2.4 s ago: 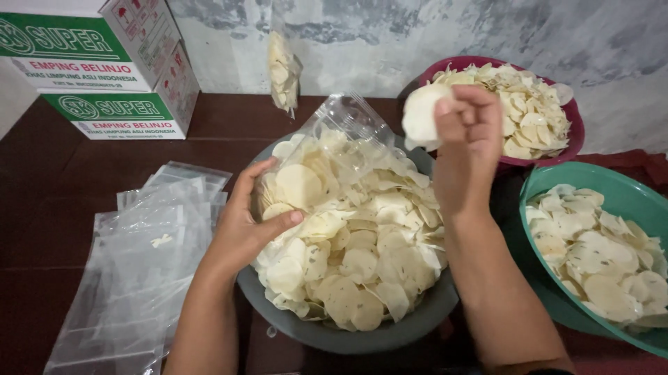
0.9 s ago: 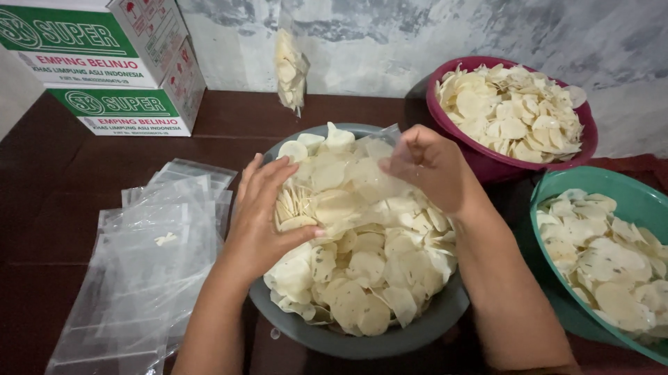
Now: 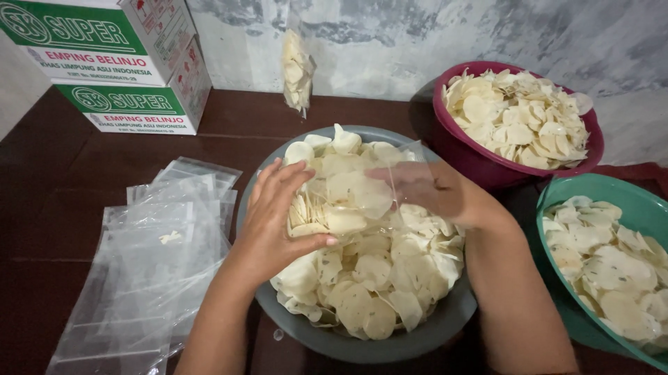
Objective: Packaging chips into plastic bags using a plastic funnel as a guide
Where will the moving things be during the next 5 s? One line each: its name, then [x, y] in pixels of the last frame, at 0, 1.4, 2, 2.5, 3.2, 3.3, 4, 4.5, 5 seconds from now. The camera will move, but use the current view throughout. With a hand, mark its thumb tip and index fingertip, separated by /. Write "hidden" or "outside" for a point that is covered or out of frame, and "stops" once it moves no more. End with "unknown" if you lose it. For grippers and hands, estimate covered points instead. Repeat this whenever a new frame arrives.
clear plastic bag of chips: [347, 195] [346, 200] [339, 193] [340, 194] [335, 202] stops
round white chip: [365, 193] [352, 194] [347, 190] [355, 177] [329, 197] stops
left hand: [336, 244]/[314, 171] [340, 240]/[311, 169] [298, 180]/[299, 181] [304, 165]/[305, 163] [308, 174]/[306, 176] [306, 170]/[301, 176] [306, 173]/[301, 178] stops
right hand: [392, 191]/[373, 178] [374, 196]/[366, 180] [378, 195]/[364, 177] [380, 188]/[376, 168] [362, 201]/[349, 196] [365, 205]/[346, 194] [377, 216]/[350, 216] [377, 220]/[356, 211] [374, 222]/[353, 189]

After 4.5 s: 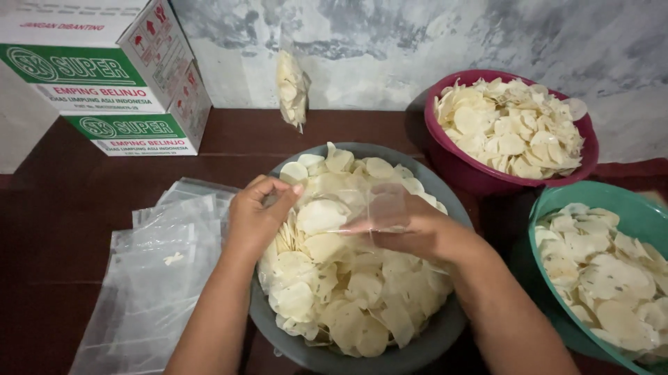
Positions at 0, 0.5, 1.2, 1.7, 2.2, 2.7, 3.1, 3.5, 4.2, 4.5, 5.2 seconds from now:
clear plastic bag of chips: [329, 219] [327, 221] [330, 222] [310, 200] [315, 202] [317, 202] [316, 205] [315, 204] [318, 204] [325, 196] [328, 196]
round white chip: [322, 216] [321, 217] [324, 217] [288, 196] [297, 199] [302, 196] hidden hidden hidden hidden hidden
thin pale chip: hidden hidden hidden hidden [381, 224] [368, 178] [327, 198] [325, 196] [307, 197] hidden hidden
left hand: [297, 192]/[293, 197] [297, 194]/[292, 200] [299, 195]/[295, 199] [264, 176]/[267, 182] [270, 178]/[273, 185] [273, 176]/[274, 183] [282, 179]/[282, 184] [283, 185]/[285, 189] [282, 179]/[281, 186] [301, 194]/[290, 165] [336, 243]/[310, 166]
right hand: [368, 240]/[347, 233] [367, 241]/[346, 209] [360, 243]/[344, 208] [432, 188]/[420, 177] [393, 231]/[392, 204] [375, 171]/[405, 158] [350, 192]/[364, 187] [369, 200]/[350, 170] [364, 212]/[338, 195] [355, 208]/[346, 186] [361, 202]/[352, 197]

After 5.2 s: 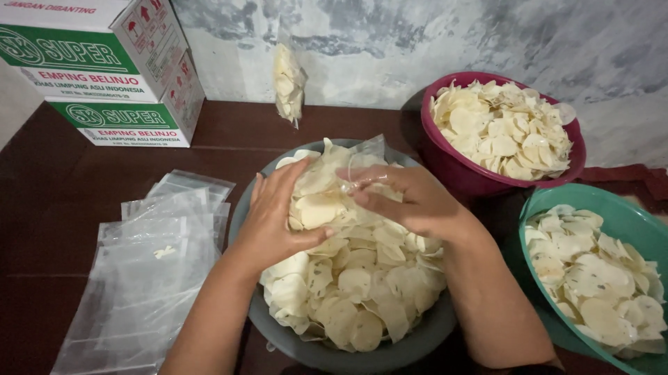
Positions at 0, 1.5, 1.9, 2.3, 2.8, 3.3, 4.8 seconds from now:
small pale chip: hidden [394, 153] [367, 171] [360, 175] [350, 182] [350, 183] hidden
left hand: [332, 238]/[308, 160] [320, 231]/[297, 178] [325, 236]/[307, 183] [324, 234]/[307, 181] [326, 237]/[320, 180] [327, 237]/[321, 180] [327, 232]/[308, 173]
right hand: [360, 197]/[351, 192] [412, 144]/[417, 130] [380, 166]/[381, 163] [384, 182]/[376, 179] [379, 192]/[372, 191] [375, 196]/[370, 191] [401, 210]/[384, 189]

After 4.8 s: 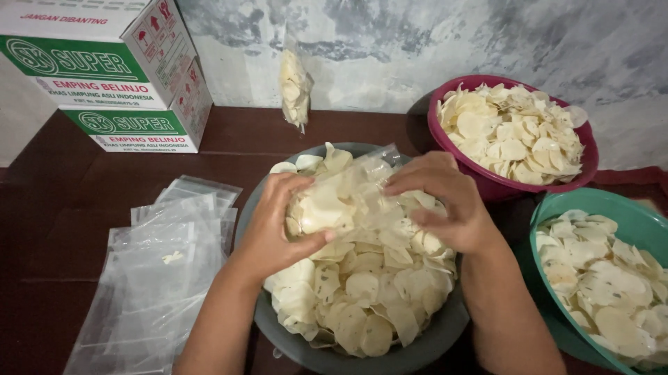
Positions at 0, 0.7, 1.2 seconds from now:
clear plastic bag of chips: [336, 196] [337, 179] [337, 190]
left hand: [333, 238]/[313, 179] [336, 227]/[320, 162] [328, 230]/[305, 164]
right hand: [406, 216]/[390, 195] [431, 148]/[418, 157] [402, 214]/[371, 191]

